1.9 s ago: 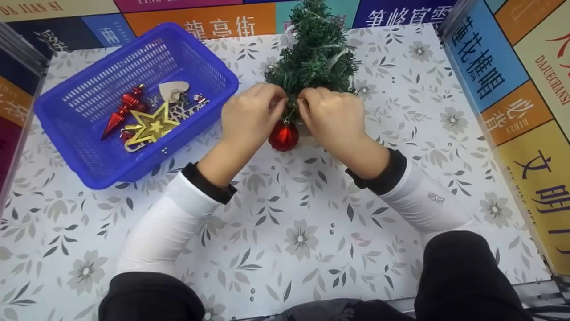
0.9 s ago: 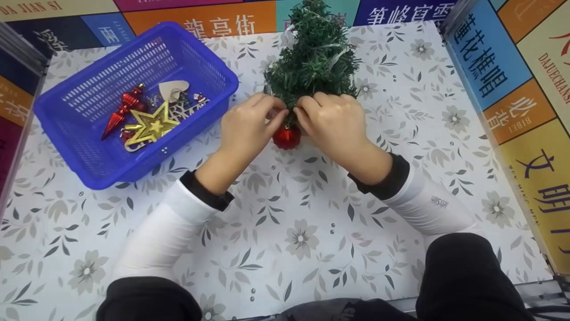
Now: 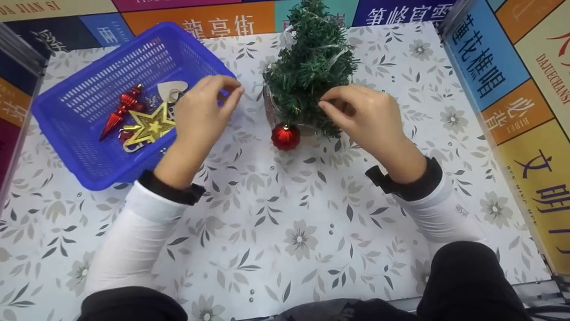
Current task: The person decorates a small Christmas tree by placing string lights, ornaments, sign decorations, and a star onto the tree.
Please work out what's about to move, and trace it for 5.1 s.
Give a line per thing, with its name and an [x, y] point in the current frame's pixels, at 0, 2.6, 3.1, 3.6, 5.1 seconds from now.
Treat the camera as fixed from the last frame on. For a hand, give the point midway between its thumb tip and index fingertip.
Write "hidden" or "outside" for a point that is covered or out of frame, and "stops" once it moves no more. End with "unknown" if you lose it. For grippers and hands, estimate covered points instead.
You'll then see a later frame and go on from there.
wooden heart ornament: [170, 91] [170, 91] [170, 91] [182, 83] [195, 71]
right hand: [329, 97] [361, 109] [360, 111] stops

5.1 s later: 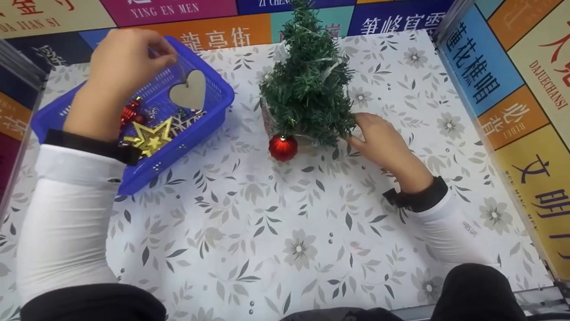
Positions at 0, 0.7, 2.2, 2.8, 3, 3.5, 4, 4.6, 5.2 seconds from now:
wooden heart ornament: [189, 92] [245, 132] [294, 164] [308, 158] [307, 153] [301, 148] [300, 123] [302, 117] [304, 121]
left hand: [179, 51] [241, 97] [312, 140] [302, 134] [302, 129] [304, 119] [301, 89] [304, 70] [301, 73]
right hand: [356, 123] [358, 126] [316, 142] [329, 129] [329, 127] [329, 119] [327, 98] [329, 79] [327, 80]

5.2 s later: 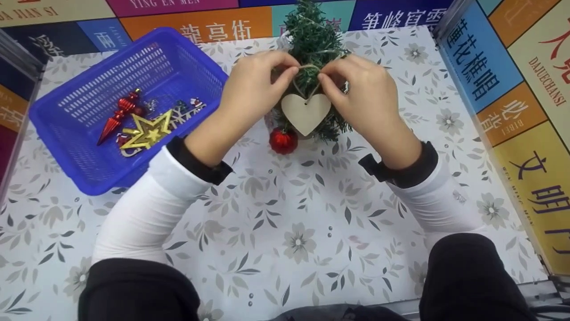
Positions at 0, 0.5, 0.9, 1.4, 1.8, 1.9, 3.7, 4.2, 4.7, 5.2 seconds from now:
left hand: [303, 65] [302, 74] [304, 80] [300, 73] [274, 76] [257, 84] [308, 160] [313, 151] [302, 140] [292, 136]
right hand: [329, 72] [326, 75] [326, 75] [330, 72] [361, 59] [376, 61] unknown

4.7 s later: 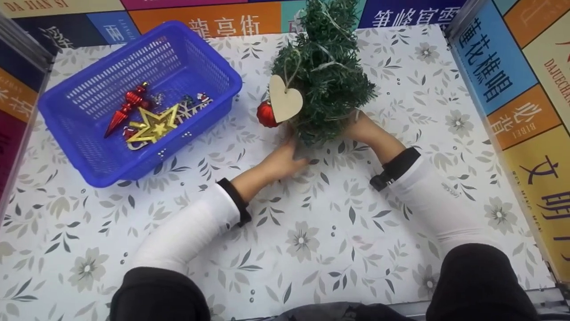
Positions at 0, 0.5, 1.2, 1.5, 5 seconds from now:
wooden Merry Christmas sign: [182, 113] [182, 113] [182, 113] [182, 113] [194, 99]
left hand: [308, 138] [298, 133] [298, 131] [290, 133] [210, 80]
right hand: [338, 114] [328, 133] [328, 140] [331, 137] [376, 125]

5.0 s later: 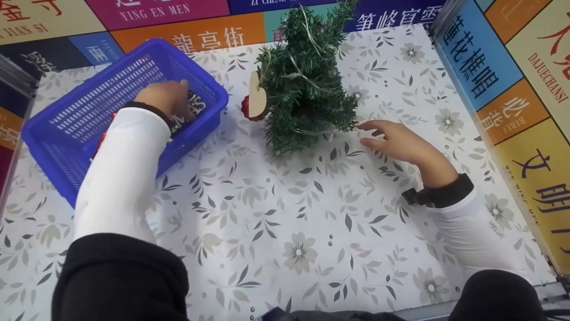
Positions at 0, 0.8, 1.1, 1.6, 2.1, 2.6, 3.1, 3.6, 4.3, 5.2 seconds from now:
wooden Merry Christmas sign: [181, 116] [140, 84] [132, 74] [128, 68] [193, 113] [259, 180] [268, 177] [291, 181] [300, 190] [296, 205]
small shiny metallic ornament: hidden hidden hidden hidden hidden hidden hidden hidden [284, 176] [278, 161]
left hand: [197, 96] [161, 54] [151, 33] [158, 21] [229, 88] [303, 164] [322, 169] [314, 151] [259, 165] [285, 168]
right hand: [365, 130] [366, 130] [366, 130] [363, 139] [333, 147] [322, 154] [317, 168] [330, 168] [350, 170] [341, 186]

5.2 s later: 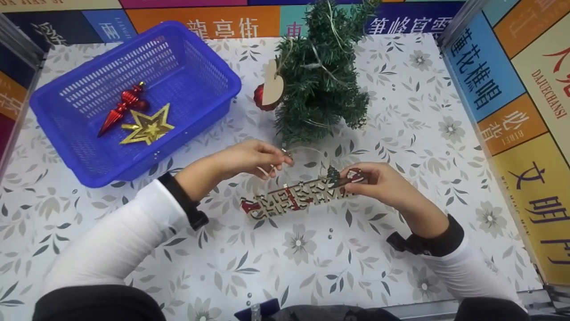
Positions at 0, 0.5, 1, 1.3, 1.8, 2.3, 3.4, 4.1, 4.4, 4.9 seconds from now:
wooden Merry Christmas sign: [301, 195] [301, 188] [295, 189] [290, 184] [289, 184] [290, 182] stops
small shiny metallic ornament: [286, 151] [293, 147] [304, 158] [310, 163] [312, 161] [317, 165] [359, 147] [365, 163] stops
left hand: [292, 159] [297, 152] [306, 158] [311, 161] [314, 162] [313, 161] [312, 158] [311, 160] [311, 159] [311, 156]
right hand: [347, 180] [345, 182] [340, 184] [330, 173] [319, 161] [328, 158] [371, 138] [376, 151] stops

